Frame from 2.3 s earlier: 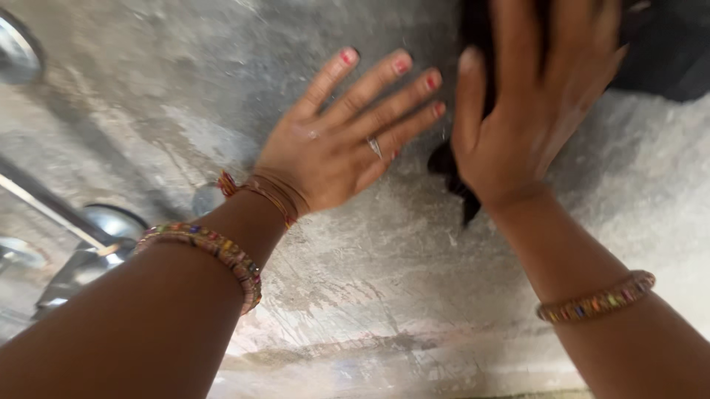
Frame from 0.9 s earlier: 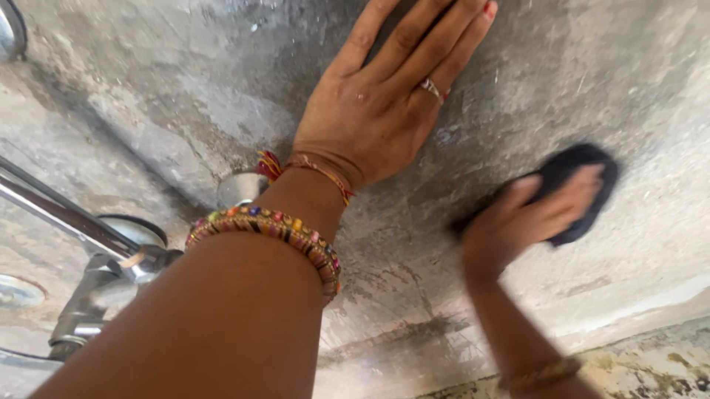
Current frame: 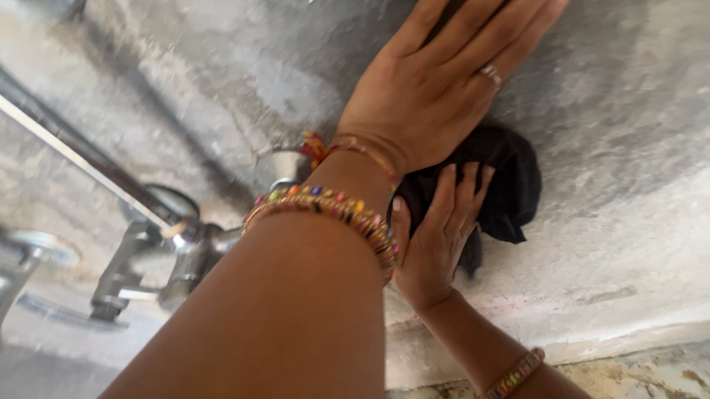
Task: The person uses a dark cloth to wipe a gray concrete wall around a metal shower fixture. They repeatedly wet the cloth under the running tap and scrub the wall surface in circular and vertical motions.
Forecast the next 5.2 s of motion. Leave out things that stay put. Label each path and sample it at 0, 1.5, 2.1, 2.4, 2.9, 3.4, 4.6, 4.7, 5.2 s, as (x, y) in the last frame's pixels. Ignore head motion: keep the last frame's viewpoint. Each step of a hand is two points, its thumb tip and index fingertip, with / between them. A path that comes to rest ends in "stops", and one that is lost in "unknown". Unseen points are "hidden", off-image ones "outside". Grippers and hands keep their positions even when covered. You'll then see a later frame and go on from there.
black cloth: (477, 188) (261, 137) (256, 129) (243, 142) (243, 167) (246, 152) outside outside outside
left hand: (479, 76)/(547, 9) (93, 62)/outside (103, 57)/outside (91, 70)/(65, 10) (96, 62)/(73, 12) (98, 57)/outside outside outside outside
right hand: (402, 201)/(453, 167) (251, 203)/(211, 155) (250, 222)/(210, 158) (279, 201)/(201, 160) (247, 257)/(187, 152) (253, 208)/(204, 153) outside outside outside

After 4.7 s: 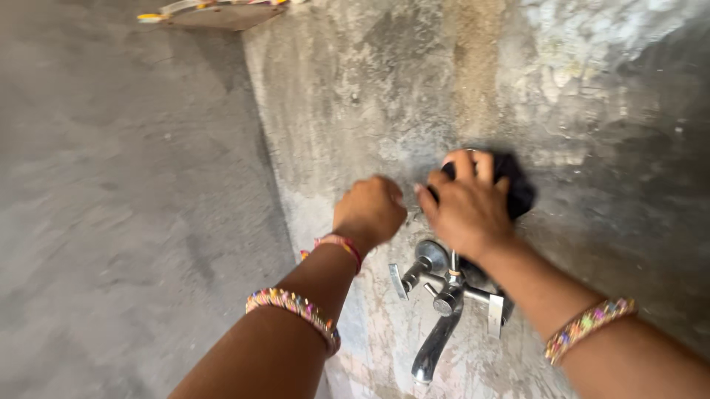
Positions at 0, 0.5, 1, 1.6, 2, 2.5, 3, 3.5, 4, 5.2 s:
black cloth: (496, 186) (483, 178) (481, 194) (420, 187) (448, 185) (442, 221) (449, 209) (444, 189) (412, 204) (424, 239)
left hand: (397, 202)/(400, 198) (448, 156)/(439, 160) (428, 188)/(418, 195) (407, 88)/(425, 124) (454, 175)/(411, 160) (444, 182)/(428, 181) (442, 200)/(423, 203) (446, 187)/(425, 177) (399, 196)/(392, 173) (448, 267)/(440, 273)
right hand: (419, 195)/(433, 185) (428, 201)/(431, 176) (428, 212)/(426, 191) (406, 173)/(422, 106) (463, 139)/(448, 134) (447, 168)/(438, 154) (449, 145)/(442, 138) (437, 139)/(443, 134) (416, 150)/(422, 145) (418, 155)/(427, 159)

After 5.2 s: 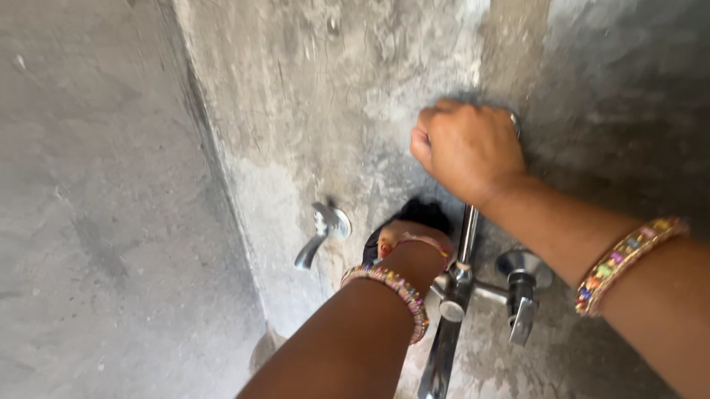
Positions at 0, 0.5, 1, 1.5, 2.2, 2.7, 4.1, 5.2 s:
black cloth: (413, 227) (413, 274) (418, 261) (417, 307) (405, 319) (416, 334) (444, 321) (508, 371)
left hand: (447, 258)/(437, 265) (415, 261)/(406, 271) (432, 246)/(415, 252) (392, 256)/(392, 273) (418, 271)/(406, 274) (439, 271)/(431, 275) (509, 314)/(485, 288) (500, 330)/(467, 309)
right hand: (422, 132)/(434, 136) (428, 127)/(441, 138) (434, 128)/(447, 136) (439, 120)/(452, 133) (434, 131)/(449, 142) (436, 135)/(449, 146) (454, 231)/(430, 227) (504, 312)/(432, 289)

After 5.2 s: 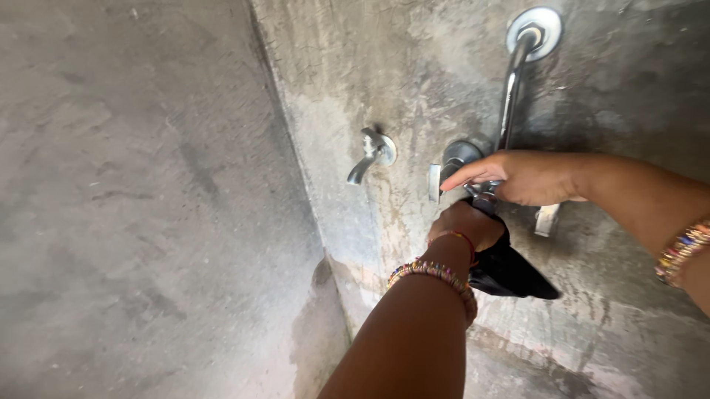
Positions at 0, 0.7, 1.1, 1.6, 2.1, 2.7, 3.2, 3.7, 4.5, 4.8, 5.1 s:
black cloth: (499, 264) (492, 278) (507, 269) (452, 225) (503, 282) (507, 285) (493, 281) (511, 282) (460, 233) (506, 290) (496, 286)
left hand: (496, 229)/(470, 219) (498, 257)/(479, 258) (495, 230)/(496, 241) (483, 246)/(477, 242) (496, 247)/(475, 242) (494, 249)/(479, 255) (497, 262)/(479, 251) (507, 251)/(479, 247) (476, 257)/(464, 244) (499, 255)/(500, 254) (494, 243)/(477, 240)
right hand: (498, 202)/(440, 189) (486, 198)/(439, 182) (481, 196)/(438, 186) (483, 192)/(438, 186) (487, 194)/(438, 188) (483, 191)/(441, 188) (483, 190)/(441, 183) (487, 195)/(445, 190) (481, 196)/(436, 193) (479, 198)/(437, 198) (487, 197)/(443, 198)

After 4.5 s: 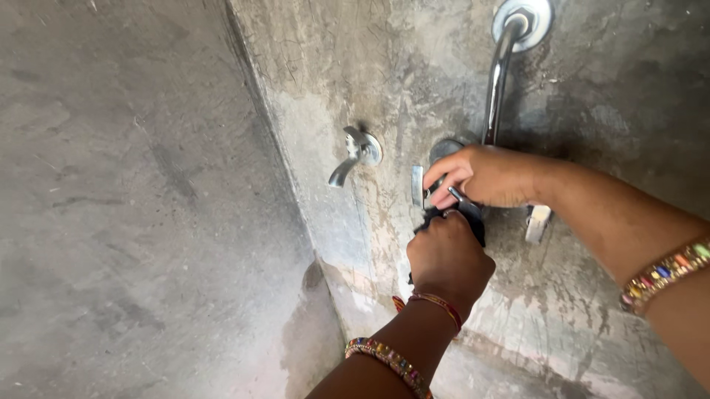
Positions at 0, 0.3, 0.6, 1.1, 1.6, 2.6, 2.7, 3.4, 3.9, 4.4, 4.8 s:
black cloth: (455, 227) (503, 287) (493, 282) (435, 266) (393, 115) (407, 103) (365, 72) (358, 112) (334, 92) (312, 49) (351, 158)
left hand: (471, 252)/(460, 239) (496, 250)/(498, 248) (491, 238)/(474, 233) (461, 240)/(443, 229) (386, 73)/(395, 49) (405, 66)/(419, 40) (366, 34)/(368, 11) (366, 93)/(374, 74) (328, 48)/(338, 48) (260, 35)/(269, 50) (317, 55)/(311, 52)
right hand: (475, 189)/(429, 186) (474, 191)/(430, 191) (482, 190)/(437, 191) (478, 195)/(436, 189) (481, 161)/(441, 160) (434, 45)/(425, 31) (400, 36)/outside (369, 79)/(365, 45) (310, 49)/(332, 30) (316, 48)/(308, 4) (317, 115)/(320, 93)

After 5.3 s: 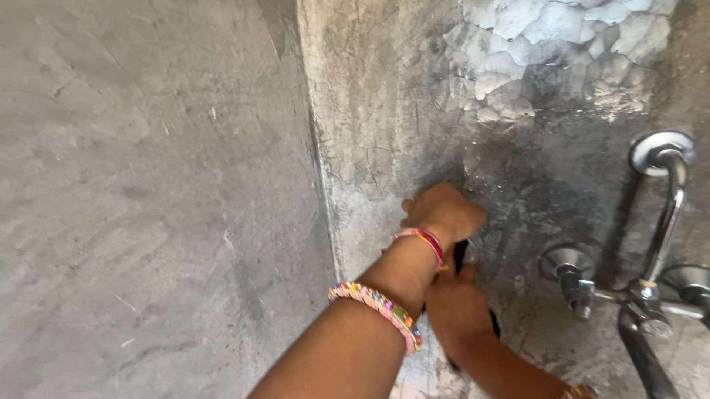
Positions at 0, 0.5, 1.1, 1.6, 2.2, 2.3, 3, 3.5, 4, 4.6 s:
black cloth: (466, 288) (484, 189) (466, 320) (484, 325) (488, 350) (476, 359) (493, 308) (487, 269) (474, 311) (465, 334)
left hand: (472, 214)/(450, 204) (463, 186)/(458, 197) (477, 238)/(469, 235) (467, 242)/(460, 241) (476, 240)/(465, 238) (473, 239)/(465, 236) (475, 244)/(469, 248) (474, 239)/(465, 248) (472, 243)/(463, 246) (470, 241)/(461, 252)
right hand: (441, 292)/(444, 272) (463, 188)/(497, 149) (469, 291)/(468, 279) (479, 310)/(459, 288) (454, 300)/(458, 296) (445, 298)/(449, 293) (426, 278)/(429, 276) (442, 293)/(460, 273) (457, 272)/(436, 281) (440, 285)/(439, 279)

